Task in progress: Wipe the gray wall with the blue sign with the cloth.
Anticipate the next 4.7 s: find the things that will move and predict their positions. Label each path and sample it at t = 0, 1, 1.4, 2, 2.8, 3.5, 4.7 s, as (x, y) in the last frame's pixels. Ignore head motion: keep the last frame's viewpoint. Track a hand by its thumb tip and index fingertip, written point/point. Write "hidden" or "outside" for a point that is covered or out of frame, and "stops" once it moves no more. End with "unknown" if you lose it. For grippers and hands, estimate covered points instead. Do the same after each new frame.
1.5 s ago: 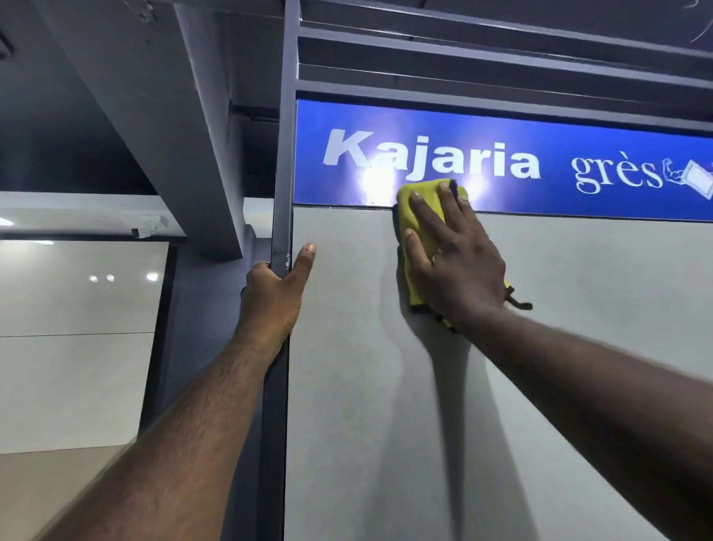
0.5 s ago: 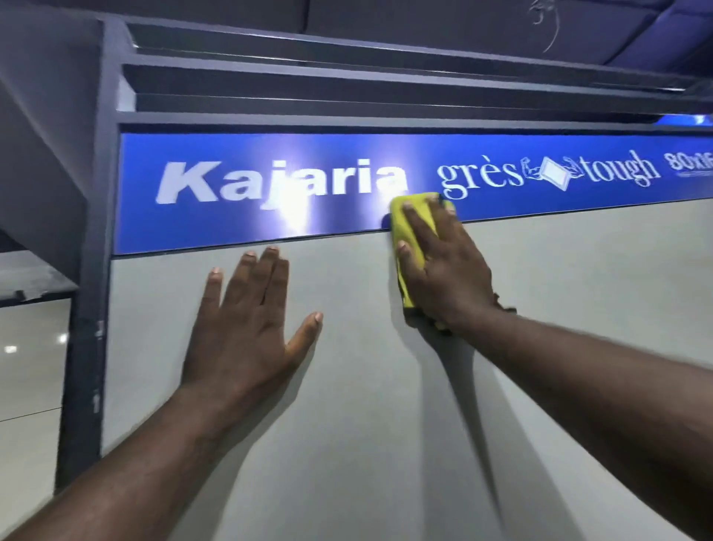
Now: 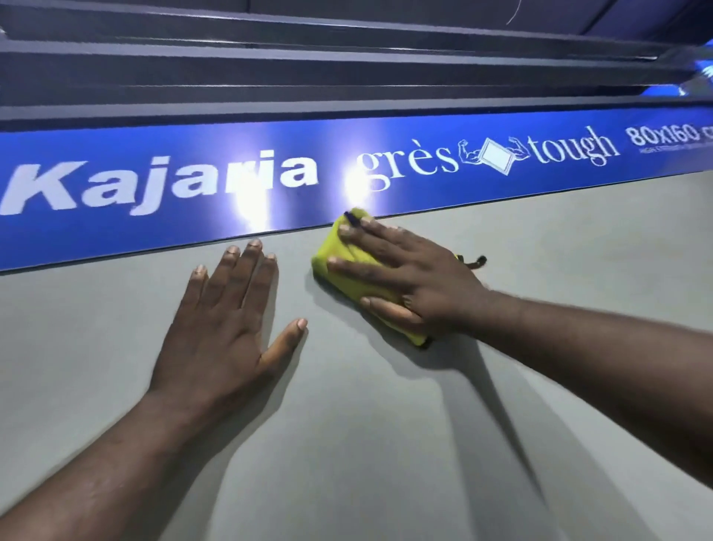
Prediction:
yellow cloth with black trim: (370, 277) (539, 244) (576, 241) (638, 207) (697, 206) outside outside
left hand: (293, 322)/(262, 260) (440, 308)/(405, 255) (507, 311)/(472, 257) (581, 278)/(543, 234) (634, 272)/(595, 229) (701, 236)/(657, 201) outside/(703, 200)
right hand: (367, 290)/(342, 252) (521, 238)/(522, 198) (558, 242)/(551, 204) (626, 203)/(623, 171) (678, 204)/(679, 174) outside outside

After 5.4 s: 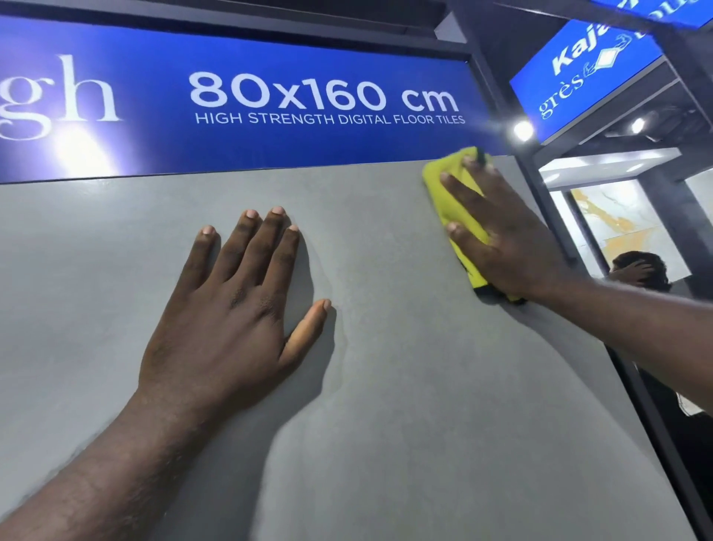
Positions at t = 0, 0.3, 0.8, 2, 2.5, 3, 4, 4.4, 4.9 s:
yellow cloth with black trim: (471, 221) (516, 248) (435, 266) (132, 322) (174, 282) outside outside outside hidden
left hand: (314, 299)/(279, 225) (313, 300)/(275, 227) (286, 326)/(263, 244) outside outside outside unknown
right hand: (452, 224)/(450, 176) (477, 239)/(490, 193) (411, 268)/(412, 212) (121, 343)/(107, 260) (144, 279)/(169, 207) outside outside outside unknown

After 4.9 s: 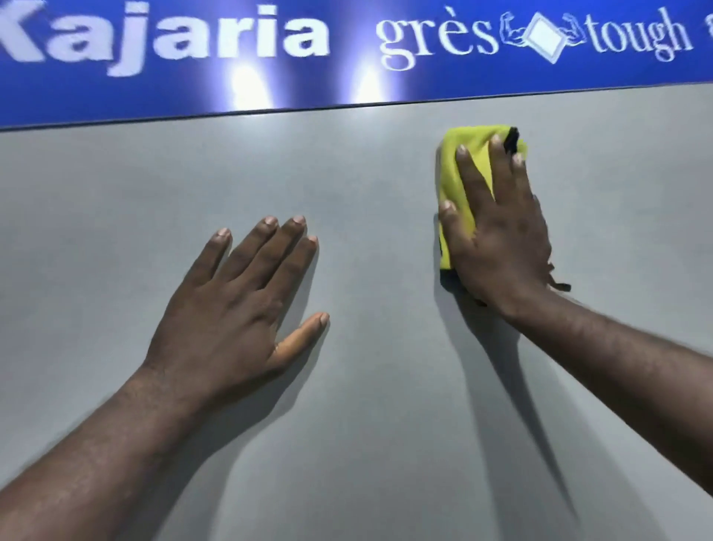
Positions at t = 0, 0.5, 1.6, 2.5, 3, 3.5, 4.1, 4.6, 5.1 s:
yellow cloth with black trim: (481, 204) (270, 247) (87, 277) outside (95, 323) (325, 300) (359, 257) (473, 231) (639, 218)
left hand: (306, 314)/(293, 237) (165, 357)/(153, 272) outside outside outside (159, 393)/(126, 286) (268, 336)/(253, 244) (376, 317)/(363, 235) (508, 282)/(481, 213)
right hand: (429, 212)/(437, 156) (271, 272)/(248, 216) (47, 296)/(47, 222) outside (90, 329)/(98, 258) (292, 291)/(319, 234) (353, 276)/(337, 222) (482, 243)/(480, 191) (605, 216)/(624, 171)

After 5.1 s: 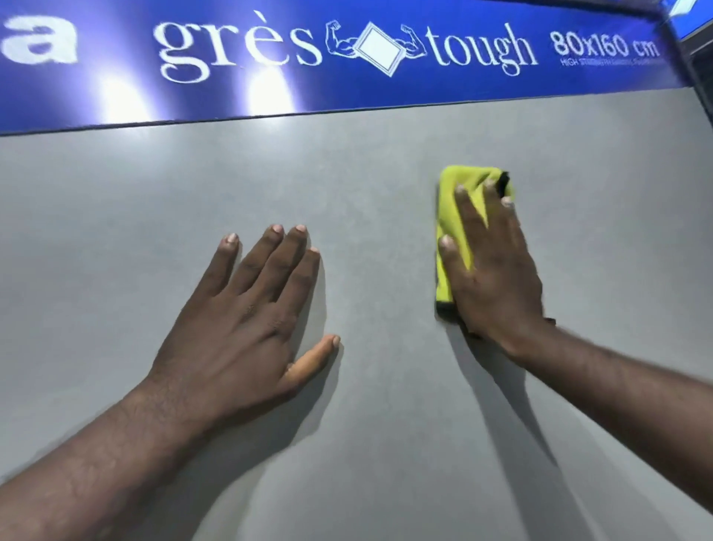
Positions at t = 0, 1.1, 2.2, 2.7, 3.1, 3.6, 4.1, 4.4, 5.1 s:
yellow cloth with black trim: (474, 242) (534, 176) (624, 191) (654, 158) (694, 154) outside outside outside outside
left hand: (325, 331)/(296, 248) (460, 280)/(433, 211) (587, 246)/(553, 191) (635, 230)/(608, 183) (673, 214)/(644, 174) (675, 219)/(654, 180) (676, 220)/(655, 181) (677, 221)/(655, 184) (656, 228)/(633, 189)
right hand: (441, 241)/(455, 190) (530, 183)/(533, 141) (616, 204)/(608, 167) (661, 160)/(659, 126) (698, 157)/(695, 126) outside outside outside (706, 181)/outside

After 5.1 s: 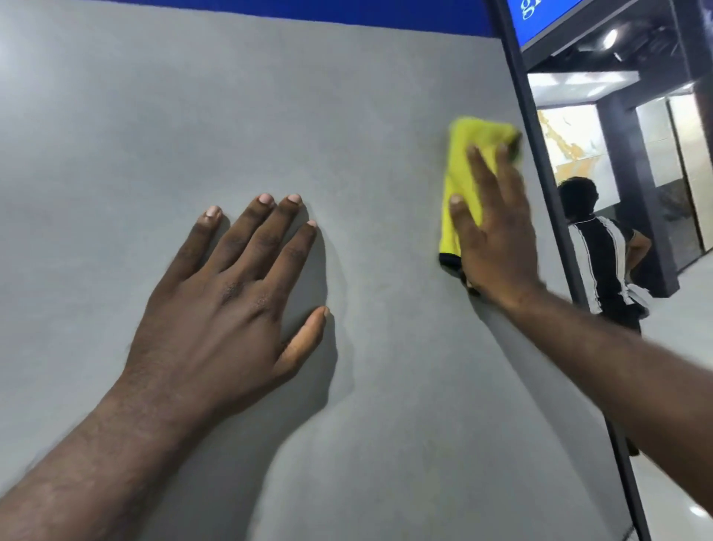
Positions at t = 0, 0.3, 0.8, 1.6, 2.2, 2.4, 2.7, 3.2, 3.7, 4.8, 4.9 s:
yellow cloth with black trim: (477, 199) (359, 211) (258, 283) outside outside hidden hidden hidden hidden hidden hidden
left hand: (305, 304)/(285, 222) (135, 354)/(113, 247) outside outside unknown
right hand: (454, 206)/(475, 162) (335, 215)/(345, 150) (192, 281)/(233, 203) outside unknown

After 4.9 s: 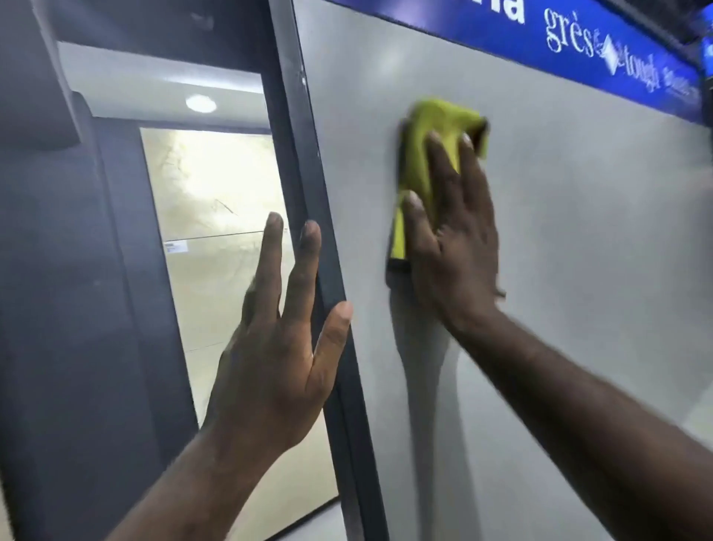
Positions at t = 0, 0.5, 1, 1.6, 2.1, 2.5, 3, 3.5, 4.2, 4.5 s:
yellow cloth with black trim: (437, 187) (463, 272) (504, 234) (604, 218) (629, 212) (640, 197) (651, 181) (685, 192) (690, 186) (690, 199)
left hand: (346, 310)/(311, 223) (358, 309)/(334, 236) (474, 277)/(449, 198) (544, 250)/(530, 187) (580, 253)/(568, 192) (598, 240)/(593, 187) (628, 223)/(616, 179) (653, 224)/(643, 185) (675, 224)/(662, 188) (675, 226)/(667, 189)
right hand: (411, 196)/(439, 141) (427, 275)/(454, 223) (494, 255)/(500, 208) (588, 220)/(603, 189) (606, 212)/(616, 180) unknown

